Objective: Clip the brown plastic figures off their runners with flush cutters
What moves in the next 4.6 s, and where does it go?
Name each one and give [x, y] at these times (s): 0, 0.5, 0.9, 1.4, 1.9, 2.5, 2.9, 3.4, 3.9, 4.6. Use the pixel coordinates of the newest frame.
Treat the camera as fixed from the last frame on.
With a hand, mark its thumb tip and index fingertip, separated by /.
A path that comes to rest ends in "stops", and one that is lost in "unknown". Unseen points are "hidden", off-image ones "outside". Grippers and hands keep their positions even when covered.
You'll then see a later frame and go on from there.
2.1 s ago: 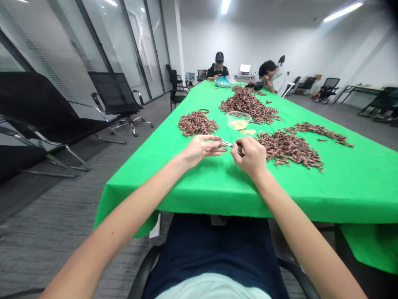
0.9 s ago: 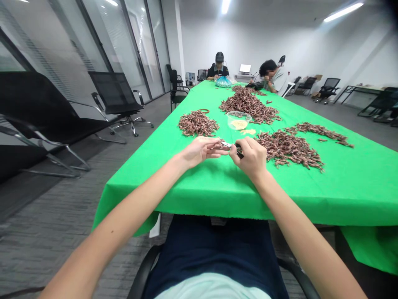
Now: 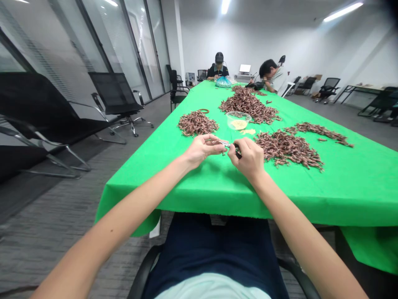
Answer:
black-handled flush cutters: [235, 149] [237, 147] [239, 146] [239, 146] [240, 146] [241, 145] [254, 138] [265, 138] [261, 141] [261, 141]
brown plastic figure runner: [222, 148] [221, 145] [219, 139] [219, 140] [224, 151] [206, 109] hidden hidden hidden hidden
left hand: [225, 148]/[219, 143] [225, 148]/[219, 142] [223, 142]/[223, 132] [224, 143]/[226, 132] [229, 158]/[229, 152] [211, 112]/[208, 102] [211, 120]/[210, 118] [243, 146]/[240, 143] [241, 143]/[236, 144] [242, 144]/[231, 141]
right hand: [231, 147]/[233, 148] [235, 144]/[234, 147] [237, 143]/[236, 147] [238, 143]/[236, 146] [238, 142]/[237, 146] [240, 141]/[238, 144] [250, 132]/[245, 139] [261, 130]/[255, 143] [257, 134]/[254, 146] [258, 134]/[255, 147]

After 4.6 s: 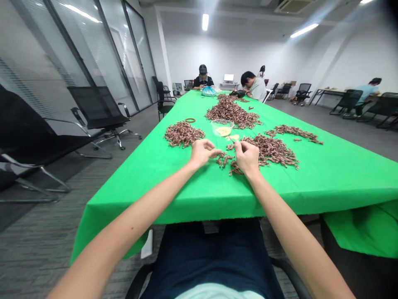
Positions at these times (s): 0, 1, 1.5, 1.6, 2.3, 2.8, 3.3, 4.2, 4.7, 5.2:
black-handled flush cutters: [241, 147] [240, 148] [234, 152] [232, 154] [223, 159] stops
brown plastic figure runner: [221, 156] [218, 148] [213, 151] [207, 152] [207, 158] stops
left hand: [225, 151]/[215, 149] [219, 150]/[216, 146] [216, 158]/[210, 152] [212, 160]/[205, 153] [213, 165]/[209, 153] stops
right hand: [237, 142]/[236, 153] [236, 143]/[235, 153] [227, 147]/[229, 154] [223, 150]/[228, 155] [218, 158]/[220, 160] [218, 159]/[220, 161] [218, 159]/[221, 163] [218, 160]/[221, 158] stops

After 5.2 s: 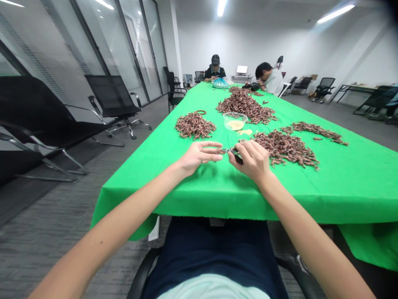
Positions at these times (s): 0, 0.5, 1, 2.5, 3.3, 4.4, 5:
right hand: [230, 155]/[234, 153] [229, 155]/[234, 153] [229, 153]/[232, 157] [229, 156]/[232, 152] [230, 153]/[232, 154] [231, 151]/[232, 155] [231, 151]/[234, 161]

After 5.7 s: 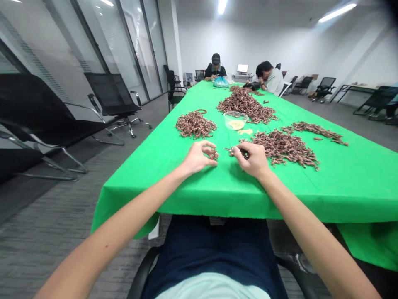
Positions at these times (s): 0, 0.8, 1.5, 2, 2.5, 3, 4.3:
brown plastic figure runner: [214, 155] [221, 155] [224, 156] [223, 156] [223, 156] stops
left hand: [220, 165]/[217, 150] [224, 158]/[223, 153] [226, 154]/[226, 151] [225, 153]/[226, 156] [225, 154]/[226, 158] [228, 159]/[227, 158] [226, 160]/[226, 153]
right hand: [235, 150]/[235, 154] [235, 155]/[236, 153] stops

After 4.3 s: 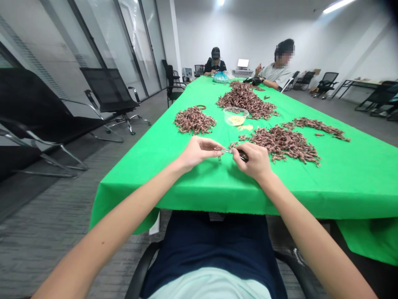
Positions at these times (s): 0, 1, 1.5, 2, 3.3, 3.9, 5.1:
brown plastic figure runner: [220, 154] [218, 147] [215, 147] [218, 150] [220, 150] [220, 151] [216, 149]
left hand: [225, 156]/[225, 149] [220, 148]/[221, 138] [223, 155]/[227, 143] [225, 159]/[232, 143] [225, 162]/[233, 146] [226, 162]/[233, 147] [226, 156]/[222, 145]

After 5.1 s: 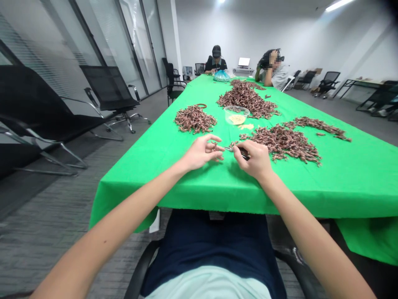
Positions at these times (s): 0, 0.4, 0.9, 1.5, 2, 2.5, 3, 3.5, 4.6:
brown plastic figure runner: [216, 148] [220, 149] [221, 149] [221, 149] [221, 149] [218, 147] [216, 147] [213, 148] [198, 110]
left hand: [226, 155]/[223, 144] [227, 153]/[225, 146] [228, 156]/[227, 148] [229, 157]/[227, 149] [229, 156]/[229, 150] [225, 154]/[228, 148] [221, 155]/[225, 147] [218, 152]/[222, 145] [203, 108]/[201, 106]

